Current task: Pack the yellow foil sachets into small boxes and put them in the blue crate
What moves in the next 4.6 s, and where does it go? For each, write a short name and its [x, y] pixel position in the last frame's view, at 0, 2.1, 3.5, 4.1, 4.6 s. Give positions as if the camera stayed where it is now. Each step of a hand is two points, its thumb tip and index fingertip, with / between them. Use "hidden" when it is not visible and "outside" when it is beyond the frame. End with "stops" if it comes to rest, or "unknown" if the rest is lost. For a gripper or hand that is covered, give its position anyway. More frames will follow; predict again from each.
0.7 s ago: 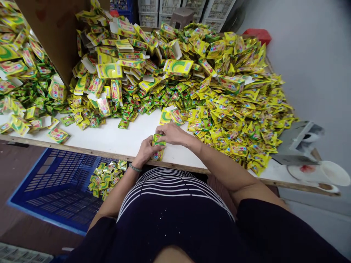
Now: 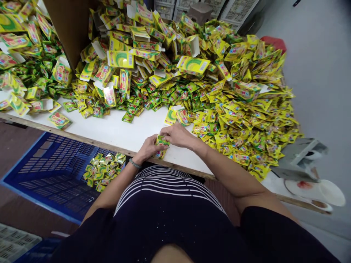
small yellow-green box: [160, 150] [159, 148] [162, 149] [148, 143] hidden
left hand: [169, 148]/[164, 142] [162, 143]/[155, 135] [164, 145]/[162, 134] [147, 139]/[145, 135] [128, 120]/[123, 121]

